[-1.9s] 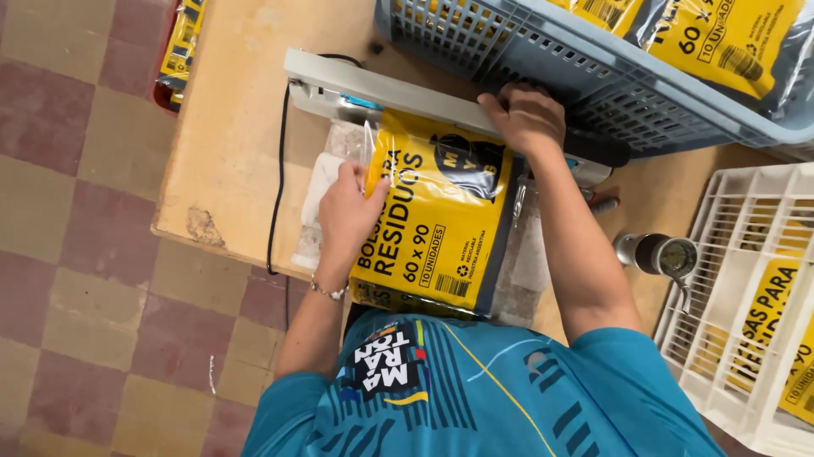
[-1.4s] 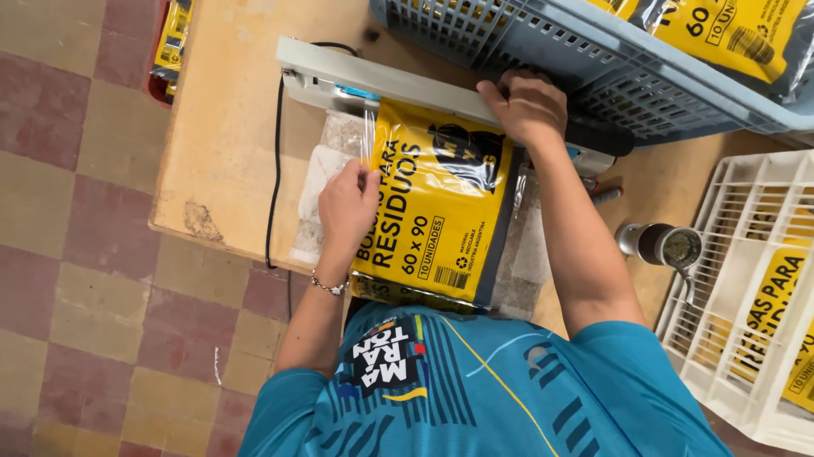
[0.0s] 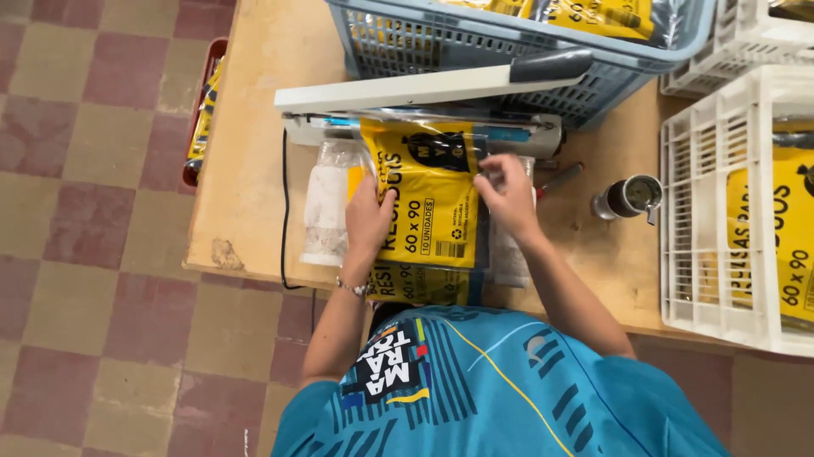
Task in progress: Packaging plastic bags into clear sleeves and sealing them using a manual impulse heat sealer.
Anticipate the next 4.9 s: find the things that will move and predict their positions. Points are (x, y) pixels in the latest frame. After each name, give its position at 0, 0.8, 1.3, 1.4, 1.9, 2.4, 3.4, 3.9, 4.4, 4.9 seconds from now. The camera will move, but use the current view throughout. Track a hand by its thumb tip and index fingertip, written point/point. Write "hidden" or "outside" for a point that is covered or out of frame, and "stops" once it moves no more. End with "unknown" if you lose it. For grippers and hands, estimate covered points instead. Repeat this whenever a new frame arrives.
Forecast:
white heat sealer lever with black handle: (435, 86) (435, 86) (435, 86) (435, 86) (435, 86) (435, 86) (430, 89) (416, 116) stops
yellow garbage bag pack in clear sleeve: (427, 193) (689, 184) (768, 244) stops
yellow garbage bag pack in clear sleeve: (417, 282) (417, 282) (410, 226) (411, 234) (414, 235) (413, 234) (421, 199) stops
left hand: (394, 191)/(380, 199) (415, 255)/(407, 262) (365, 225)/(341, 210) (364, 221)/(337, 209) (361, 207)/(329, 195) (348, 187)/(342, 193) (347, 139)/(339, 139) (353, 142)/(343, 145) (364, 184)/(362, 199) (397, 189)/(364, 189)
right hand: (474, 178)/(482, 164) outside (749, 231)/(771, 210) (686, 213)/(701, 191) (472, 170)/(477, 151) (470, 166)/(478, 149) (434, 63)/(446, 63) (432, 99)/(450, 102) stops

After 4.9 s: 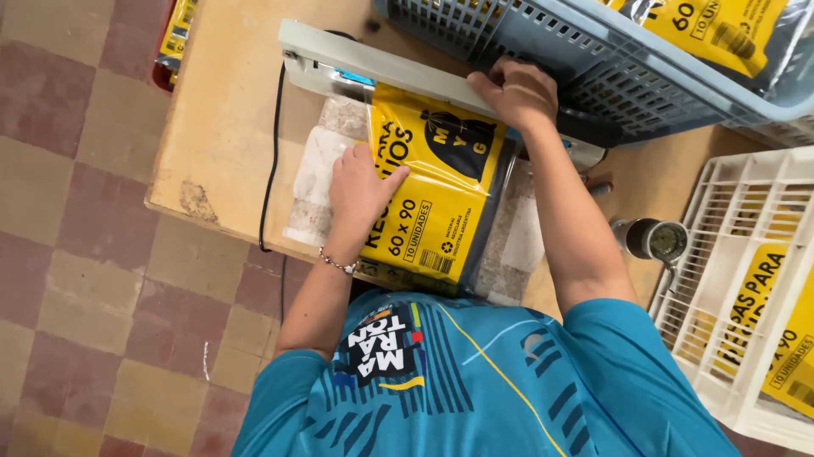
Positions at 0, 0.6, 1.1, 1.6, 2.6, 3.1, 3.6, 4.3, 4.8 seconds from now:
white heat sealer lever with black handle: (452, 88) (463, 85) (482, 77) stops
yellow garbage bag pack in clear sleeve: (430, 185) (434, 176) (441, 185) (432, 216) (490, 254) (655, 303) (781, 316) stops
yellow garbage bag pack in clear sleeve: (401, 278) (401, 278) (401, 278) (401, 278) (401, 278) (401, 278) (409, 217) (415, 213) (436, 180)
left hand: (407, 168)/(369, 157) (408, 164)/(372, 156) (406, 185)/(384, 206) (379, 234)/(366, 245) (405, 210)/(396, 212) (398, 223)/(402, 227) (359, 184)/(333, 166) (368, 160)/(342, 149) (368, 113)/(357, 111)
right hand: (469, 73)/(494, 79) (496, 51)/(497, 65) (499, 182)/(527, 162) (494, 229)/(504, 221) (616, 315)/(621, 319) outside (789, 301)/(801, 282) (501, 156)/(518, 133) (529, 127)/(554, 103)

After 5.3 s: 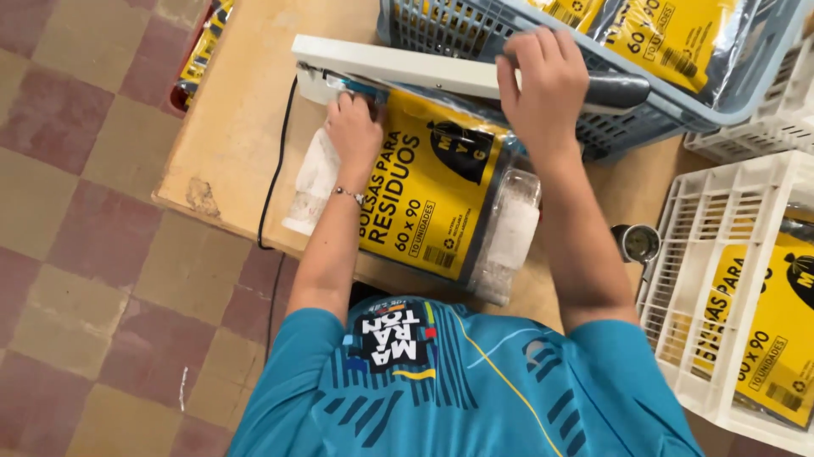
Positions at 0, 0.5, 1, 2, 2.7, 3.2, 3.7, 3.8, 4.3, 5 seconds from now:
white heat sealer lever with black handle: (468, 75) (443, 102) (447, 102) (447, 101) (471, 77) stops
yellow garbage bag pack in clear sleeve: (430, 184) (428, 194) (420, 193) (431, 195) (429, 190) (572, 263) outside outside hidden hidden
yellow garbage bag pack in clear sleeve: (674, 32) (674, 32) (674, 32) (674, 32) (674, 32) (674, 32) (674, 32) (674, 32) (674, 32) outside
left hand: (384, 111)/(364, 111) (397, 136)/(374, 114) (425, 288)/(443, 230) (411, 185)/(371, 155) (408, 214)/(387, 185) (397, 252)/(402, 236) (426, 246)/(431, 234) (426, 249)/(428, 237) (423, 246)/(423, 242) (428, 241)/(427, 241)
right hand: (505, 55)/(507, 69) (469, 96)/(488, 106) (464, 89)/(479, 94) (468, 89)/(485, 91) (477, 198)/(500, 194) (641, 328)/(649, 314) unknown

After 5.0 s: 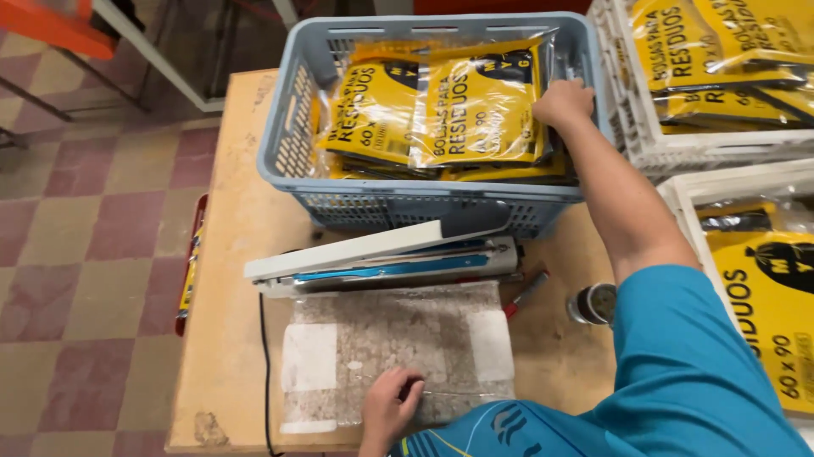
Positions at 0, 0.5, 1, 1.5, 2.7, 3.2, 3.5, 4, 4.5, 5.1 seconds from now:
white heat sealer lever with black handle: (379, 244) (379, 244) (379, 244) (379, 244) (379, 244) (379, 244) (400, 245) (392, 258) stops
yellow garbage bag pack in clear sleeve: (483, 104) (482, 106) (438, 223) (387, 359) (410, 330) (408, 337) (405, 334) (400, 343) stops
left hand: (421, 383)/(422, 382) (423, 377)/(423, 375) (392, 361)/(401, 345) (351, 375)/(347, 354) (332, 286)/(331, 301) (328, 285)/(328, 298) (327, 286)/(328, 301) (336, 305)/(328, 318) (340, 320)/(335, 328) (350, 324)/(341, 324)

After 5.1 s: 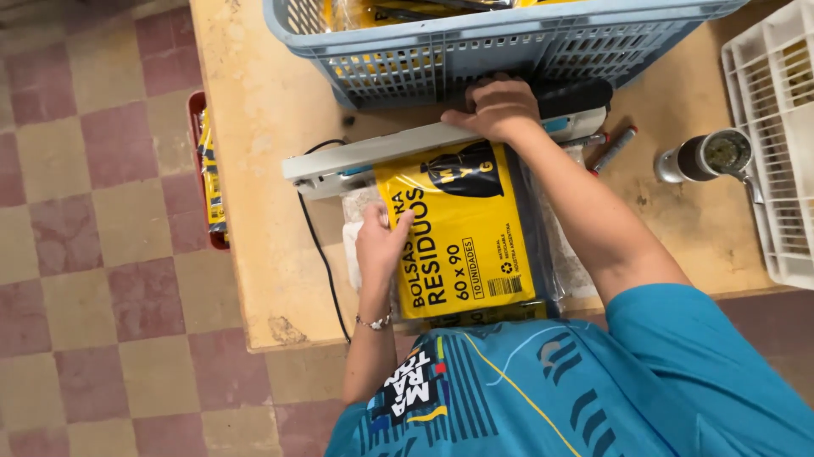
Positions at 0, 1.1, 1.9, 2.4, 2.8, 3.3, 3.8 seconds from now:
white heat sealer lever with black handle: (448, 132) (461, 124) (461, 124) (461, 124) (461, 124) (461, 124) (461, 106)
yellow garbage bag pack in clear sleeve: (460, 228) (452, 208) outside stops
yellow garbage bag pack in clear sleeve: (490, 315) (490, 315) (490, 315) (469, 238) (473, 226) (466, 213) (467, 211)
left hand: (410, 211)/(396, 214) (429, 270)/(415, 282) (393, 254)/(386, 255) (406, 224)/(381, 208) (400, 193)/(365, 179) (375, 170)/(371, 171) (372, 173)/(366, 174)
right hand: (440, 114)/(479, 114) (517, 228)/(539, 192) unknown

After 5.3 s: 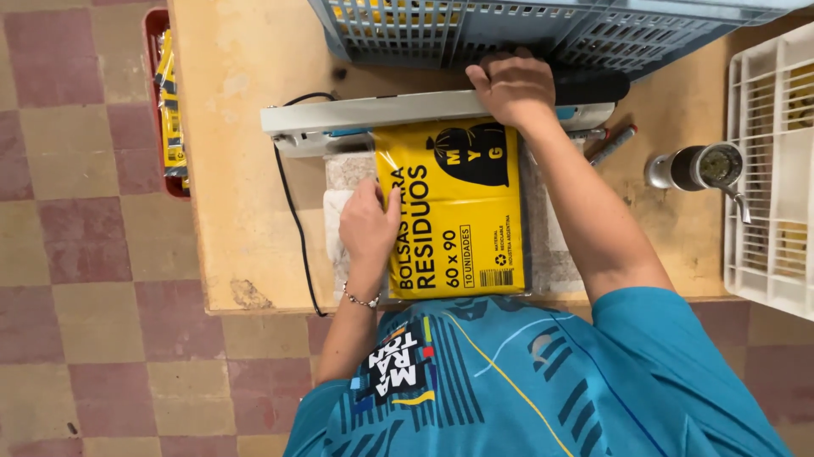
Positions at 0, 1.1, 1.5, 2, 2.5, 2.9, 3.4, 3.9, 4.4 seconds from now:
white heat sealer lever with black handle: (445, 105) (456, 91) stops
yellow garbage bag pack in clear sleeve: (452, 209) (452, 196) (458, 235) outside outside stops
left hand: (393, 189)/(381, 201) (392, 183)/(387, 185) (459, 303)/(447, 298) (615, 373)/(605, 337) outside outside outside outside outside
right hand: (469, 65)/(496, 91) (496, 198)/(532, 169) (487, 205)/(515, 164) outside outside outside outside outside outside

